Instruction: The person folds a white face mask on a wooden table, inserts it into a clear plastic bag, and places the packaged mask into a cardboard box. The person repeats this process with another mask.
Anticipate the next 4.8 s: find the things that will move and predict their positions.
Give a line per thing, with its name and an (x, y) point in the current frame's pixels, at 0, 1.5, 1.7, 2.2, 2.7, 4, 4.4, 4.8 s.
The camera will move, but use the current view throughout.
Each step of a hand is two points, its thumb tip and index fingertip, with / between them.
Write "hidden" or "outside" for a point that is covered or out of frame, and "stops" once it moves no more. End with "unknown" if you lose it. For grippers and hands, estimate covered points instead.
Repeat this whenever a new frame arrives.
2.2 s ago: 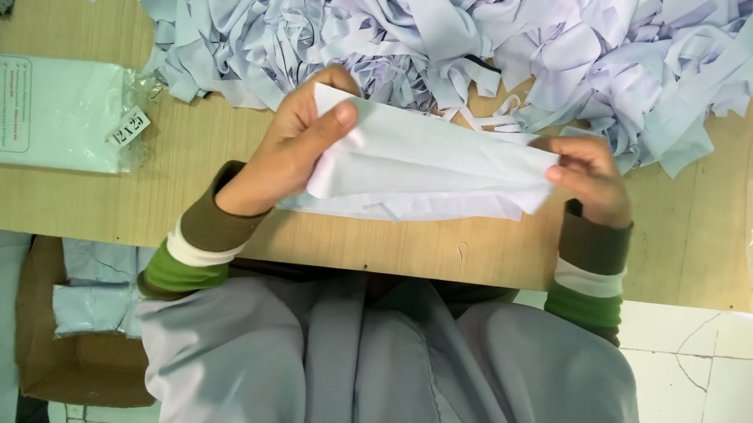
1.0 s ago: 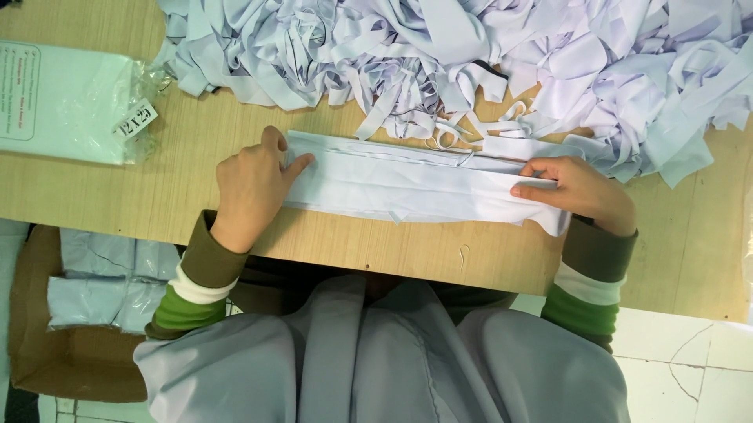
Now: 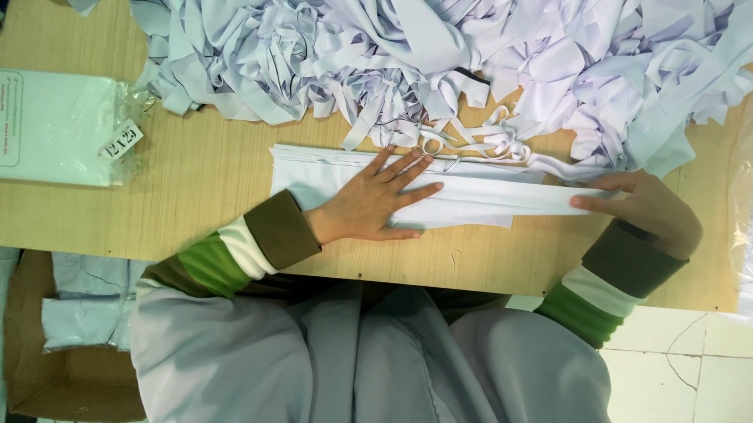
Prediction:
white folded fabric (mask): (424, 192) (424, 192) (421, 191) (392, 187) (388, 188) (418, 192) stops
left hand: (420, 236)/(443, 185) (421, 237)/(441, 180) (423, 236)/(442, 179) (426, 247)/(442, 215) (460, 239)/(487, 240) (410, 194)/(424, 196) (408, 224)/(406, 206) (387, 199)/(392, 178)
right hand: (568, 201)/(573, 196) (595, 220)/(600, 201) (569, 213)/(570, 232) (480, 185)/(458, 155) (498, 200)/(460, 169) (532, 211)/(551, 185) (537, 199)/(554, 179) (538, 194)/(557, 174)

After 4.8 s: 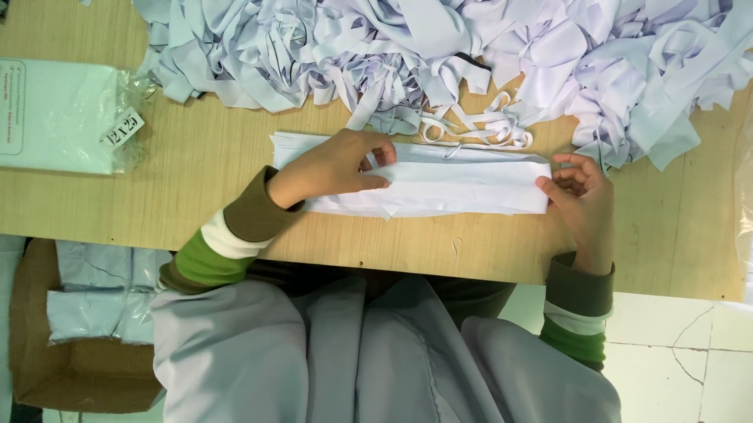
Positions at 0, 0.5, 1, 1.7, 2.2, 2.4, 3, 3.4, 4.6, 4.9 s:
white folded fabric (mask): (414, 181) (411, 182) (401, 178) (395, 180) (397, 182) (404, 188) (409, 185) (410, 185) (363, 174) (359, 164)
left hand: (386, 183)/(391, 163) (357, 178)/(354, 167) (299, 162)/(273, 137) (304, 164)/(286, 152) (312, 161)/(298, 158) (357, 180)/(339, 165) (343, 164)/(322, 160) (359, 163)/(331, 160) (305, 154)/(313, 136) (296, 143)/(304, 127)
right hand: (539, 180)/(558, 160) (529, 178)/(551, 159) (447, 198)/(442, 174) (356, 190)/(344, 173) (345, 181)/(331, 163) (355, 150)/(342, 152) (369, 169)/(361, 141) (375, 168)/(367, 139) (342, 158)/(321, 100) (334, 131)/(328, 116)

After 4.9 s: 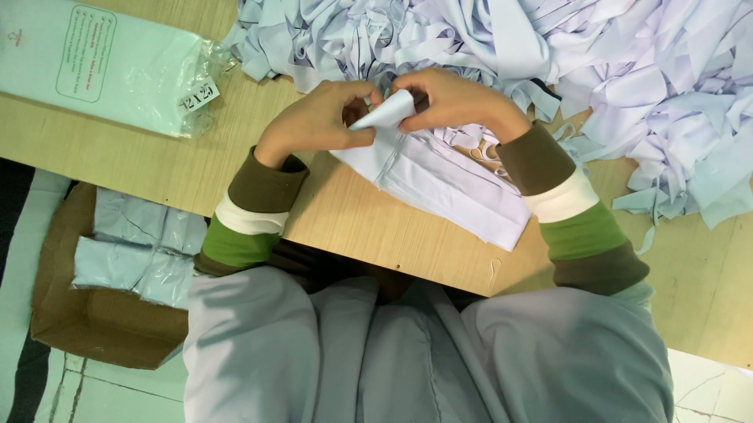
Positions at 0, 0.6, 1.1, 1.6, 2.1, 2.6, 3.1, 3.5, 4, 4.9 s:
white folded fabric (mask): (424, 167) (431, 128) (442, 150) (442, 151) (420, 135) (425, 134) (426, 130) (419, 117) (432, 117) (420, 115)
left hand: (371, 136)/(380, 122) (398, 97)/(404, 70) (395, 123)/(407, 143) (432, 143)/(439, 109) (415, 118)/(418, 82) (402, 119)/(417, 88) (396, 97)/(414, 106) (414, 107)/(423, 102) (421, 136)/(421, 87) (413, 125)/(417, 94)
right hand: (403, 130)/(399, 114) (431, 83)/(425, 47) (475, 103)/(466, 116) (489, 112)/(472, 125) (437, 129)/(429, 107) (452, 111)/(460, 104) (476, 116)/(474, 124) (477, 95)/(460, 61) (437, 124)/(435, 103) (495, 93)/(442, 79)

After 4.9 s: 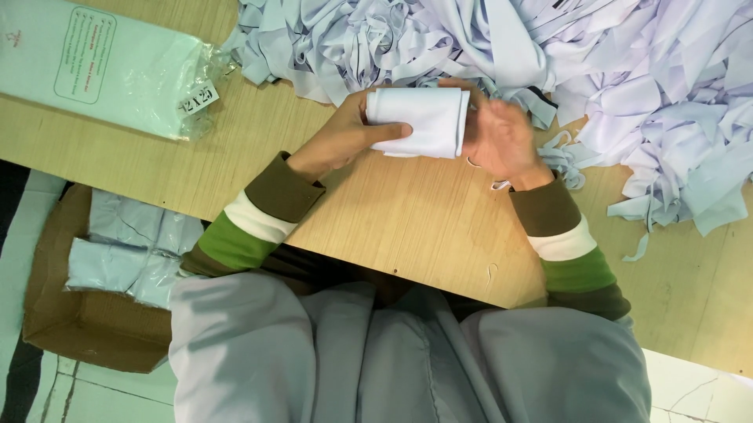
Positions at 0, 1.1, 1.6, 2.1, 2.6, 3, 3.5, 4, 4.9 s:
white folded fabric (mask): (418, 121) (290, 148) (300, 180) stops
clear plastic bag: hidden hidden hidden (200, 72) (221, 69) (212, 67) (222, 71) (371, 64) (403, 58)
left hand: (410, 130)/(415, 100) (257, 154)/(214, 123) (153, 107)/(161, 107) (178, 103)/(176, 95) (199, 101)/(165, 70) (202, 97)/(171, 65) (197, 97)/(175, 66) (281, 121)/(282, 119) (389, 57)/(385, 87)
right hand: (492, 100)/(439, 86) (300, 110)/(299, 75) (205, 100)/(182, 80) (206, 79)/(188, 82) (209, 89)/(173, 73) (223, 85)/(210, 74) (268, 26)/(263, 36) (429, 8)/(429, 18) outside/(474, 4)

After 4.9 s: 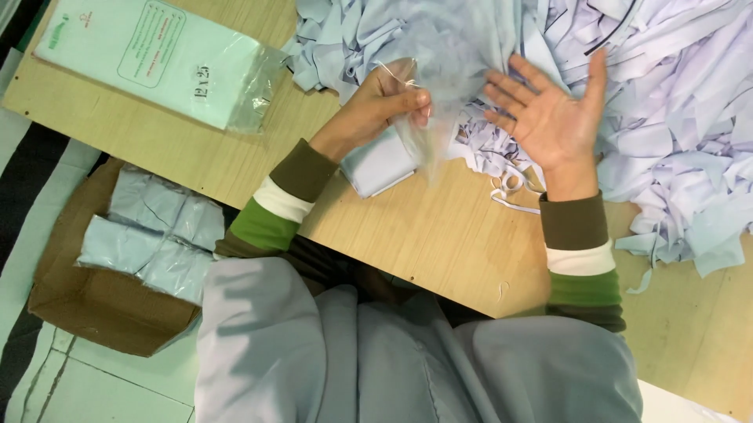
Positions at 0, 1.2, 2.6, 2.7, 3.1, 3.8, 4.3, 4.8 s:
white folded fabric (mask): (380, 161) (380, 161) (370, 169) (378, 168) (401, 157) (573, 123) (517, 142) (523, 127)
clear plastic bag: (441, 100) (404, 189) (397, 178) (392, 178) (408, 181) (394, 158) (410, 184) (412, 190)
left hand: (429, 97)/(420, 122) (267, 110)/(360, 52) (376, 60)/(372, 69) (393, 81)/(396, 81) (428, 147)/(420, 142) (422, 133)/(430, 131) (443, 163)/(460, 142) (447, 162)/(469, 134)
right hand: (600, 58)/(508, 58) (457, 183)/(441, 190) (367, 184)/(388, 141) (377, 184)/(396, 135) (382, 182)/(426, 106) (575, 137)/(562, 102) (523, 150)/(509, 120) (513, 131)/(519, 107)

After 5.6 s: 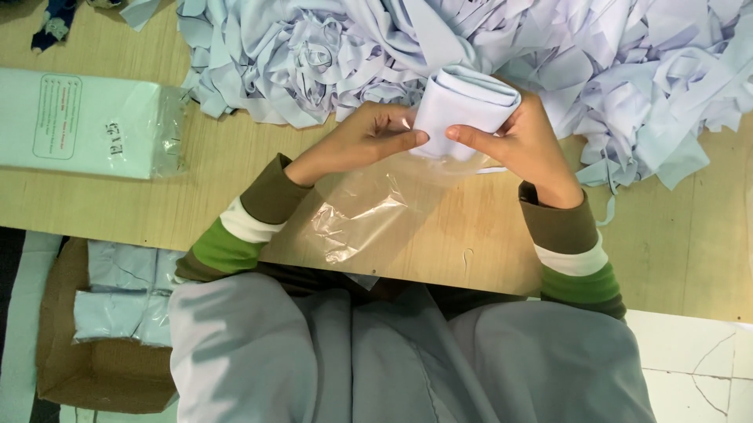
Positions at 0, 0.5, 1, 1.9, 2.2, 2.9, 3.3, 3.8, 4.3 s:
white folded fabric (mask): (462, 114) (460, 142) (452, 143) (419, 194) (397, 189) (383, 125) (389, 127) (397, 141) (374, 136)
clear plastic bag: (376, 206) (402, 213) (399, 215) (382, 218) (386, 198) (403, 138) (425, 140) (427, 165) (416, 159)
left hand: (425, 139)/(436, 139) (438, 144)/(452, 136) (427, 124)/(438, 107) (433, 181)/(430, 175) (442, 179)/(430, 117) (447, 207)/(464, 137) (407, 187)/(429, 105) (431, 209)/(468, 167) (433, 221)/(470, 174)
right hand: (448, 135)/(453, 93) (448, 156)/(456, 121) (448, 150)/(448, 124) (443, 185)/(444, 185) (418, 178)/(414, 170) (418, 114)/(415, 90) (421, 151)/(416, 139) (438, 201)/(437, 191) (419, 198)/(420, 184)

